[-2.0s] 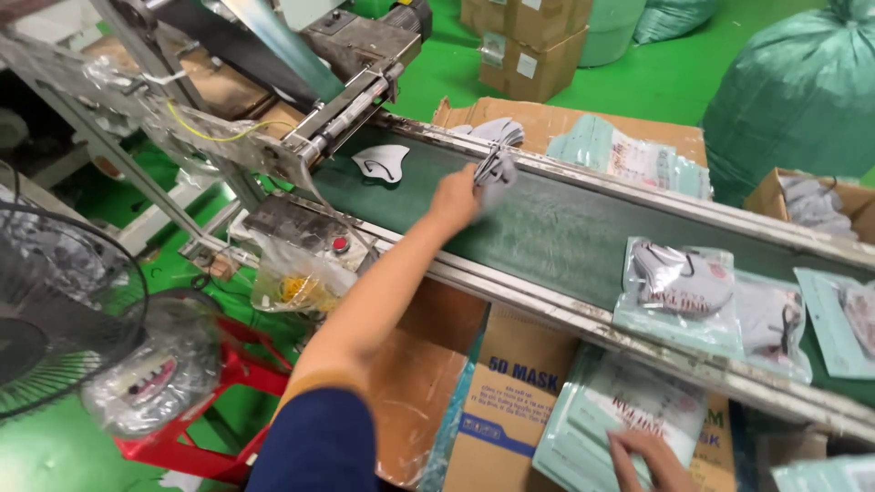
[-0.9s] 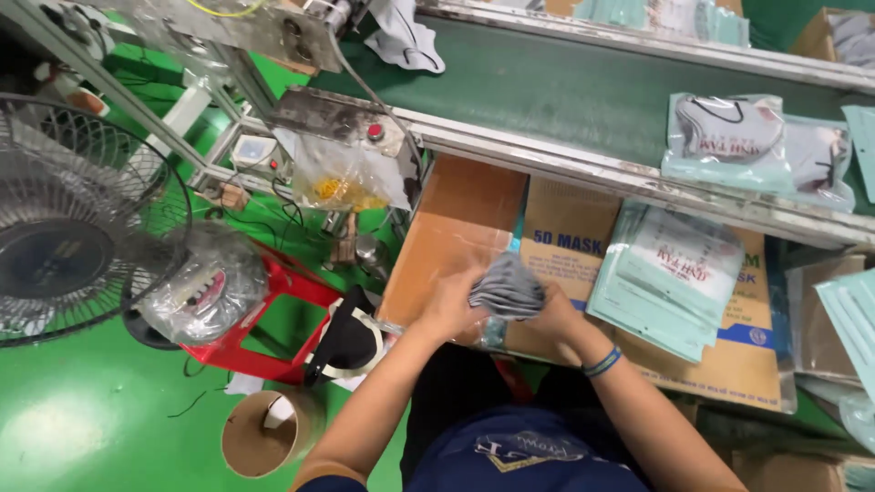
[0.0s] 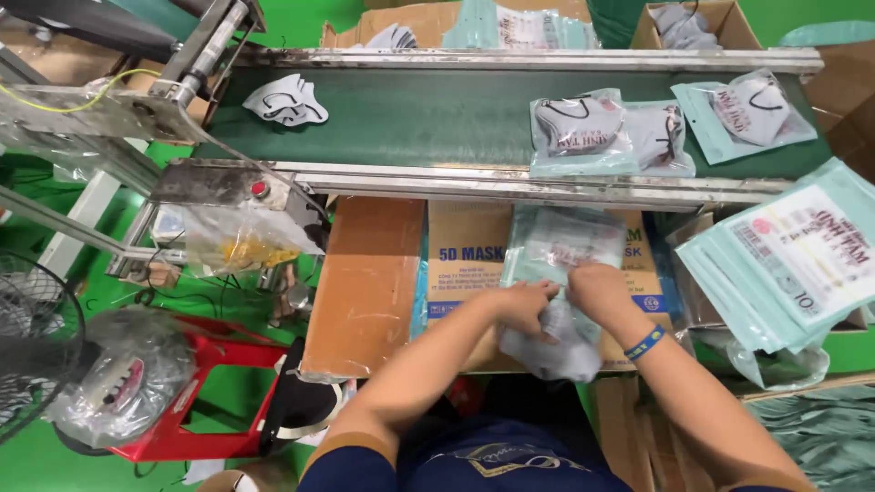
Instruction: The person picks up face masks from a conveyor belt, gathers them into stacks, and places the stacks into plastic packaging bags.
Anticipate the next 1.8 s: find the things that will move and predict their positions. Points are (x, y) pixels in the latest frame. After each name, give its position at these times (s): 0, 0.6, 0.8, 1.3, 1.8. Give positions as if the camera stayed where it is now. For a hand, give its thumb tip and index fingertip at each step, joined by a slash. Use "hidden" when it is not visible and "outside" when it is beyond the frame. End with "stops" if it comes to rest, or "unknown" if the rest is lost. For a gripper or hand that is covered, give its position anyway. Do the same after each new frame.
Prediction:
stack of grey face masks: (554, 347) (556, 299) (528, 278) (556, 312) (527, 389)
mint-green plastic mask bag: (567, 267) (569, 250) (575, 271) (538, 318) (533, 376)
left hand: (548, 345)/(544, 308) (532, 303)/(544, 288) (512, 282)/(514, 268) (529, 339)/(544, 334) (522, 367)/(517, 337)
right hand: (572, 290)/(579, 287) (581, 253)/(566, 245) (566, 256)/(558, 243) (514, 354)/(505, 311) (550, 369)/(547, 363)

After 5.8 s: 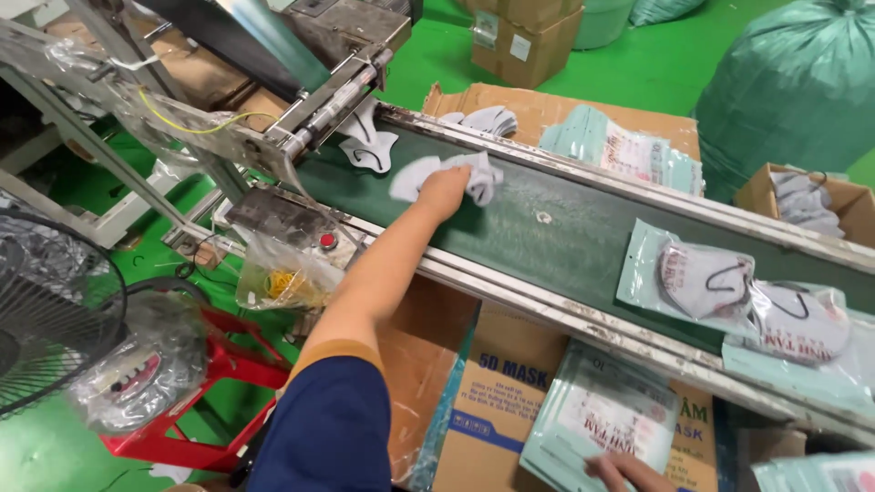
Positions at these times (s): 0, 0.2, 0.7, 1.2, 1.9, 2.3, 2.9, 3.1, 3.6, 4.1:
stack of grey face masks: (448, 179) (515, 227) (443, 435) (446, 442) (451, 439) (484, 433) (450, 465) outside (573, 489) (534, 432)
mint-green plastic mask bag: (608, 424) (608, 424) (608, 424) (608, 424) (608, 424) (608, 424) (608, 424) (597, 434) (610, 480) (638, 445)
left hand: (465, 188)/(469, 178) (499, 227)/(491, 201) (429, 475)/(426, 375) (436, 465)/(432, 399) (438, 470)/(433, 406) outside/(435, 417) (432, 465)/(451, 438) outside/(554, 483) outside/(564, 474) (516, 439)/(529, 423)

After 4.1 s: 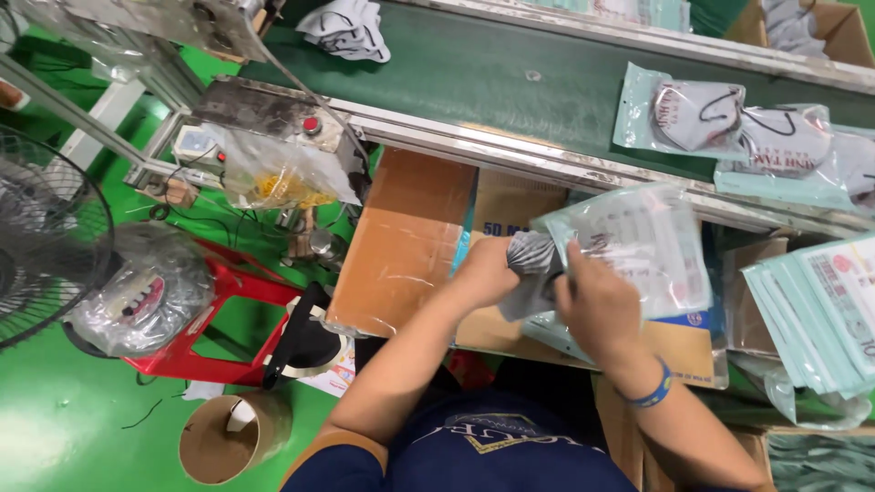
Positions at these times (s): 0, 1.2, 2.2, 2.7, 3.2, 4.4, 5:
stack of grey face masks: (533, 271) (547, 368) (700, 88) (753, 115) stops
mint-green plastic mask bag: (629, 253) (551, 353) (716, 83) (764, 114) stops
stack of grey face masks: (344, 29) (344, 29) (344, 29) (344, 29) (416, 38) (451, 281) (450, 281)
left hand: (518, 274)/(529, 260) (534, 328)/(532, 316) (458, 274)/(455, 262) (448, 126)/(433, 66) (429, 47)/(430, 36) (437, 316)/(416, 248) (425, 321)/(428, 287)
right hand: (562, 278)/(569, 243) (564, 328)/(555, 318) (743, 154)/(781, 133) (656, 312)/(648, 301) (605, 297)/(602, 285) (465, 309)/(459, 263) (479, 311)/(468, 255)

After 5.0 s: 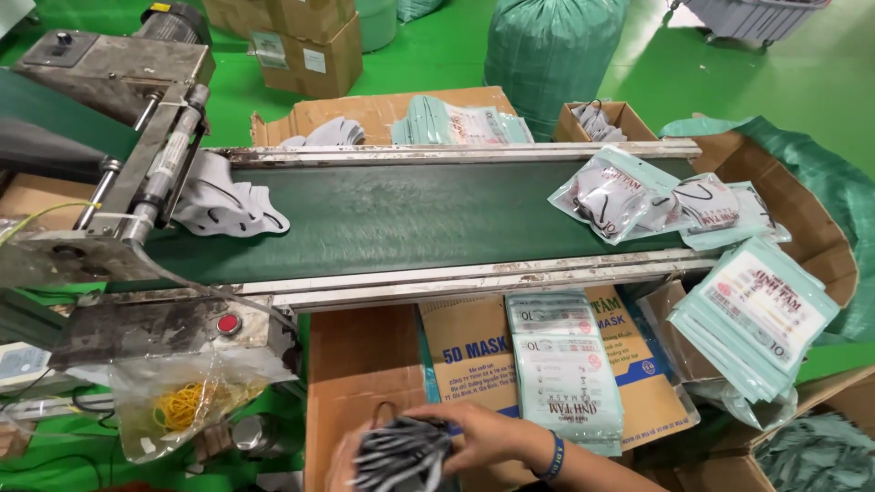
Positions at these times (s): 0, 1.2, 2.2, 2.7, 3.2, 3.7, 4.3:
stack of grey face masks: (401, 455) (443, 460) outside outside (491, 475) (513, 440) outside
mint-green plastic mask bag: (567, 391) (567, 391) (533, 407) (535, 401) (545, 407) (498, 437) outside
left hand: outside/(373, 455) outside/(418, 426) outside outside (465, 478)/(479, 443) (488, 462)/(495, 439) outside/(509, 489)
right hand: (441, 475)/(409, 413) (447, 488)/(436, 447) (545, 445)/(540, 434) (546, 445)/(532, 422) (531, 427)/(513, 415) outside/(468, 487) (531, 481)/(520, 475)

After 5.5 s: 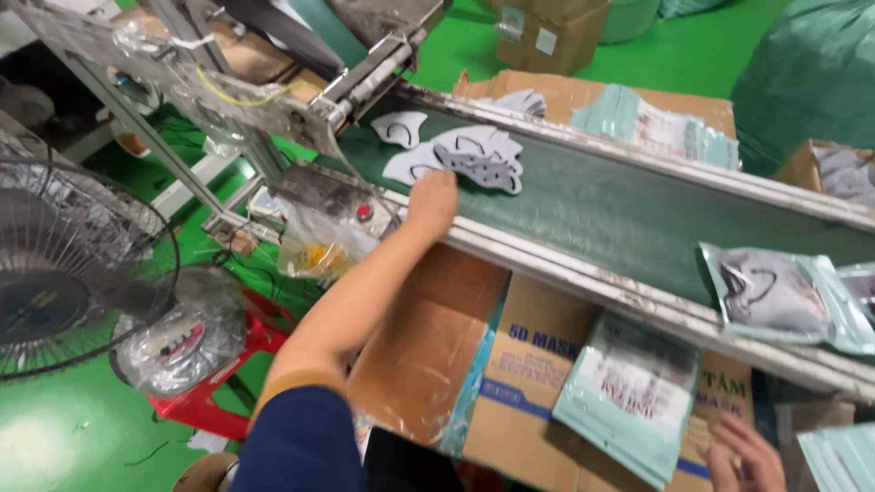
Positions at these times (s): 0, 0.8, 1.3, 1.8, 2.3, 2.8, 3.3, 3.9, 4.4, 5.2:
stack of grey face masks: (462, 159) (481, 156) (533, 223) (467, 378) (473, 381) (477, 384) (475, 370) (515, 356) (483, 376) (508, 394)
left hand: (452, 198)/(449, 193) (472, 188)/(489, 155) (531, 237)/(518, 205) (457, 410)/(466, 339) (472, 407)/(469, 350) (475, 401)/(471, 342) (470, 384)/(470, 340) (472, 391)/(470, 335) (472, 405)/(470, 330) (486, 432)/(490, 378)

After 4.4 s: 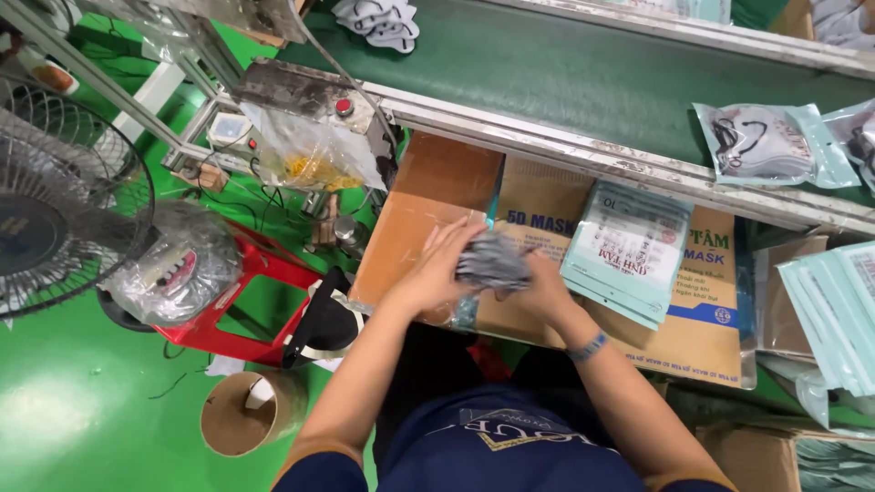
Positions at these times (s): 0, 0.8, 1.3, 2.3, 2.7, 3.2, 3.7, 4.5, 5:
stack of grey face masks: (494, 261) (518, 275) (569, 346) (578, 250) (598, 382) (587, 370) (588, 378) (833, 127) (847, 103)
mint-green plastic mask bag: (628, 247) (628, 247) (630, 237) (657, 252) (583, 374) (591, 362) (592, 366) (822, 123) (843, 104)
stack of grey face masks: (376, 21) (376, 21) (376, 21) (376, 21) (376, 21) (376, 21) (376, 21) (376, 21) (449, 38)
left hand: (485, 290)/(476, 219) (502, 311)/(500, 263) (537, 328)/(575, 292) (584, 261)/(589, 247) (593, 379)/(593, 375) (566, 367)/(575, 350) (564, 349)/(560, 338) (493, 177)/(486, 147) (466, 61)/(468, 42)
right hand: (497, 287)/(498, 256) (509, 316)/(515, 276) (619, 293)/(622, 282) (583, 277)/(593, 240) (583, 356)/(580, 299) (595, 355)/(583, 339) (606, 348)/(598, 343) (852, 187)/(860, 176) (714, 294)/(716, 285)

